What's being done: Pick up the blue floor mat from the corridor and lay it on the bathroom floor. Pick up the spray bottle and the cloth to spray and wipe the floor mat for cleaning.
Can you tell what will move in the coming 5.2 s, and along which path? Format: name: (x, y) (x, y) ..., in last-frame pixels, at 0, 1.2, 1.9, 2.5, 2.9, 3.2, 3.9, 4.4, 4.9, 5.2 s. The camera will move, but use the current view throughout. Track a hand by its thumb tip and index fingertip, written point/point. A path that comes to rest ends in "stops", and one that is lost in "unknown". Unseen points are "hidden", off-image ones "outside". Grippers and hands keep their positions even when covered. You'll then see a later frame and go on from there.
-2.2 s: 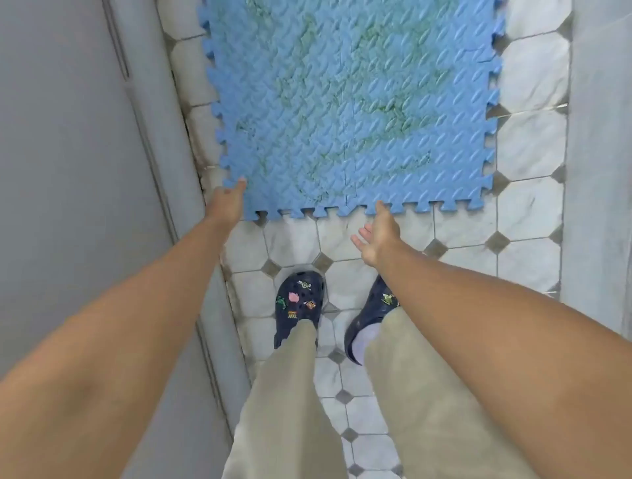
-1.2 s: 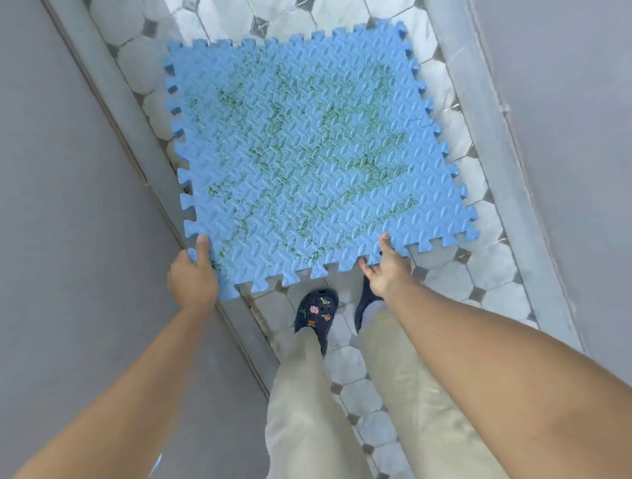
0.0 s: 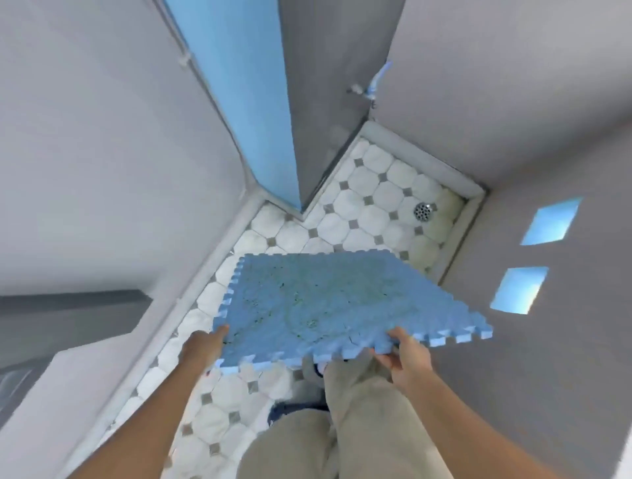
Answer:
blue foam floor mat: (331, 296) (403, 211) (398, 208) (386, 218) stops
pink spray bottle: hidden hidden hidden outside outside outside outside (405, 243) (370, 290) (367, 289)
gray-purple cleaning cloth: hidden hidden hidden outside outside outside outside (400, 146) (354, 197) (337, 202)
left hand: (226, 324)/(215, 349) (346, 189)/(341, 191) (352, 189)/(346, 193) (420, 109)/(412, 108) outside outside outside (400, 137)/(408, 142) (354, 194)/(357, 195) (336, 200)/(341, 200)
right hand: (385, 336)/(390, 340) (425, 219)/(432, 228) (425, 224)/(423, 237) (477, 176)/(482, 171) outside outside outside (438, 178)/(438, 172) (367, 241)/(367, 253) (364, 244)/(362, 252)

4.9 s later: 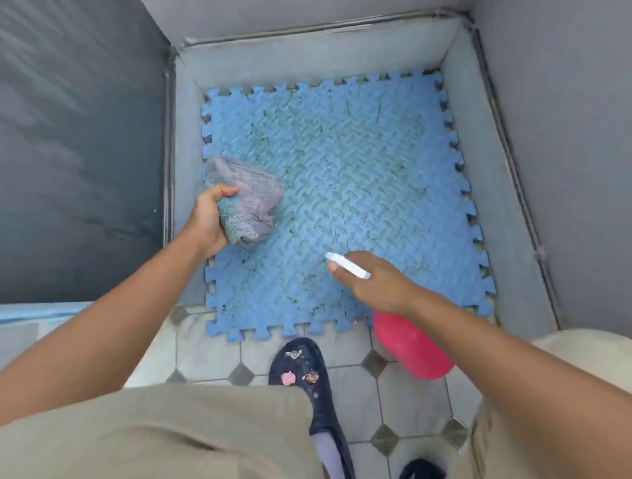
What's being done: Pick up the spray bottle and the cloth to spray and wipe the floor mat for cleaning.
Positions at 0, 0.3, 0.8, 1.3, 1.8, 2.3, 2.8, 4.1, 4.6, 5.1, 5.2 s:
pink spray bottle: (407, 336) (398, 333) (401, 346) (408, 344) (409, 338) (410, 337) (410, 328) (423, 331) (429, 328) (422, 327) (423, 327)
gray-purple cleaning cloth: (246, 200) (220, 233) (207, 250) (209, 276) (219, 269) (245, 313) (308, 290) (232, 256) (231, 256) (224, 336) (228, 340)
left hand: (235, 193)/(249, 191) (211, 231)/(225, 222) (202, 257)/(209, 240) (200, 292)/(205, 269) (213, 288)/(223, 255) (228, 349)/(255, 305) (313, 325)/(327, 286) (254, 280)/(242, 245) (257, 278)/(244, 245) (223, 383)/(236, 333) (234, 390)/(241, 340)
right hand: (331, 265)/(350, 285) (331, 274)/(341, 286) (316, 288)/(330, 309) (303, 307)/(338, 321) (309, 293)/(341, 311) (311, 291)/(342, 306) (326, 262)/(345, 281) (333, 273)/(359, 293) (332, 289)/(363, 301) (327, 289)/(354, 302) (328, 293)/(355, 304)

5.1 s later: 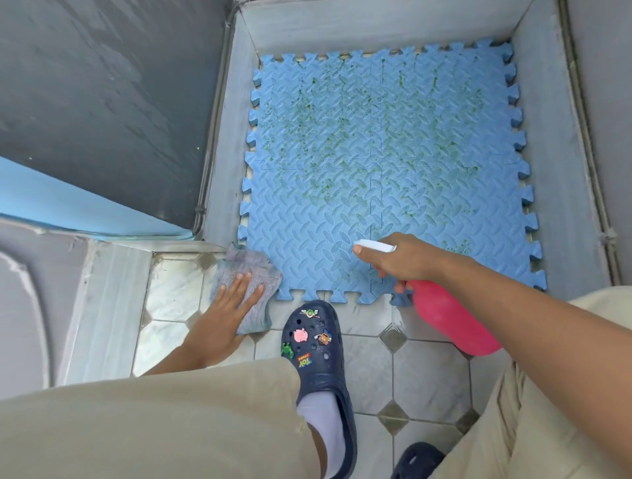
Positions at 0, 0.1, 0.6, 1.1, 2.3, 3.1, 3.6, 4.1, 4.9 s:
pink spray bottle: (451, 313) (453, 314) (468, 281) (518, 279) (554, 261) (569, 260) (554, 277) (547, 282) (525, 275)
gray-purple cleaning cloth: (247, 286) (250, 291) (255, 271) (289, 237) (332, 201) (416, 182) (451, 232) (305, 192) (301, 192)
left hand: (240, 331)/(259, 284) (249, 340)/(262, 292) (266, 295)/(264, 261) (323, 248)/(296, 213) (329, 208)/(315, 175) (411, 205)/(419, 167) (417, 247)/(453, 220) (301, 226)/(297, 184) (304, 223)/(293, 184)
right hand: (354, 247)/(380, 267) (354, 252)/(381, 270) (368, 224)/(383, 243) (402, 260)/(430, 264) (457, 167)/(470, 199) (500, 141)/(499, 180) (494, 159)/(496, 192) (460, 172)/(462, 205) (489, 150)/(487, 171)

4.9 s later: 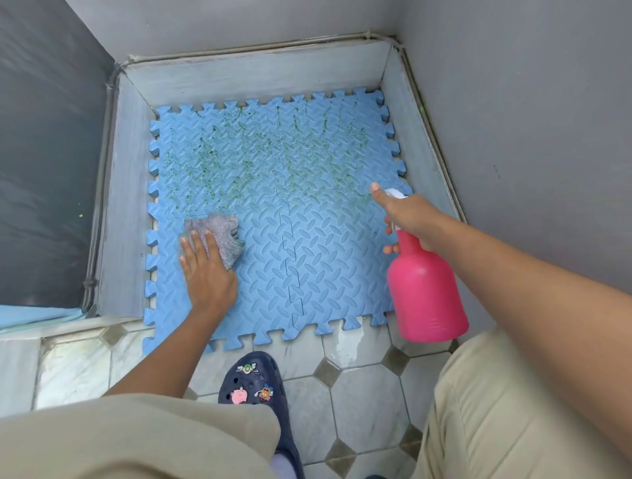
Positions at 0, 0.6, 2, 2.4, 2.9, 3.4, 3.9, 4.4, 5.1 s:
pink spray bottle: (423, 286) (441, 281) (317, 269) (273, 244) (271, 247) (293, 233) (328, 222) (312, 217) (303, 216)
gray-purple cleaning cloth: (214, 241) (372, 241) (179, 256) (177, 255) (180, 245) (184, 228) (222, 165) (247, 207) (173, 193)
left hand: (222, 271)/(204, 234) (358, 259)/(392, 235) (181, 297)/(168, 250) (185, 292)/(169, 249) (193, 274)/(170, 236) (212, 244)/(176, 218) (228, 183)/(210, 156) (237, 234)/(245, 193) (190, 206)/(156, 188)
right hand: (368, 183)/(377, 199) (396, 171)/(394, 200) (230, 186)/(264, 215) (180, 174)/(219, 203) (192, 183)/(225, 207) (227, 159)/(255, 187) (276, 139)/(294, 173) (267, 128)/(277, 166) (254, 127)/(269, 169)

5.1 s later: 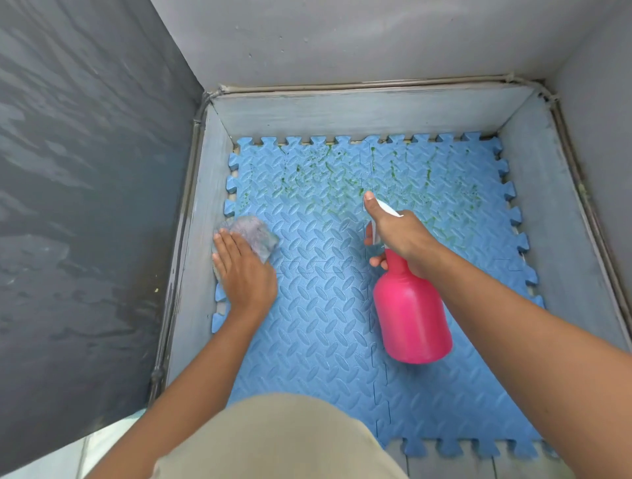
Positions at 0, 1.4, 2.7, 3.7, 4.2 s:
pink spray bottle: (410, 309) (601, 320) (554, 288) (368, 238) (363, 244)
gray-purple cleaning cloth: (247, 243) (353, 217) (356, 239) (254, 223) (255, 223)
left hand: (264, 260)/(230, 236) (358, 247)/(341, 206) (337, 273)/(360, 231) (261, 253)/(251, 217) (267, 251)/(252, 219)
right hand: (363, 191)/(366, 235) (507, 190)/(506, 229) (508, 154)/(489, 176) (281, 139)/(295, 176) (299, 141)/(319, 181)

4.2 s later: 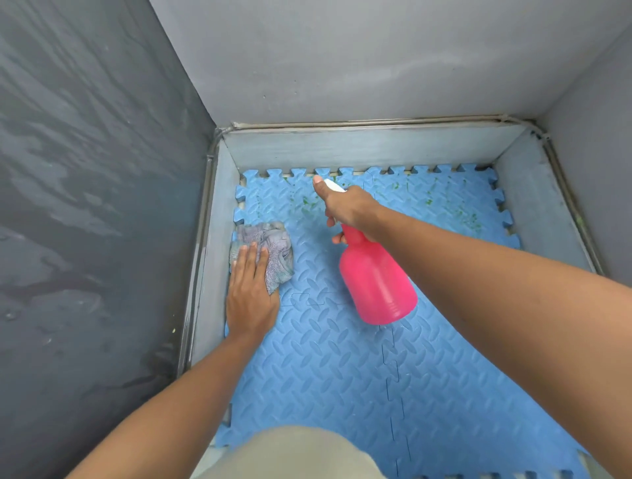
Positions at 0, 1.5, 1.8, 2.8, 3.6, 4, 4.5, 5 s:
pink spray bottle: (374, 275) (424, 346) (439, 326) (533, 311) (544, 315) (533, 312) (543, 312) (496, 306)
gray-purple cleaning cloth: (264, 254) (301, 189) (263, 190) (367, 186) (452, 178) (418, 181) (269, 191) (359, 256)
left hand: (276, 282)/(261, 250) (306, 208)/(293, 183) (274, 210)/(252, 183) (372, 200)/(352, 181) (449, 198)/(449, 168) (410, 204)/(415, 173) (279, 217)/(263, 193) (335, 282)/(356, 244)
right hand: (312, 177)/(329, 213) (434, 233)/(412, 260) (447, 211)/(426, 241) (499, 198)/(494, 233) (549, 199)/(518, 221) (542, 196)/(506, 209) (529, 199)/(499, 229) (441, 199)/(437, 239)

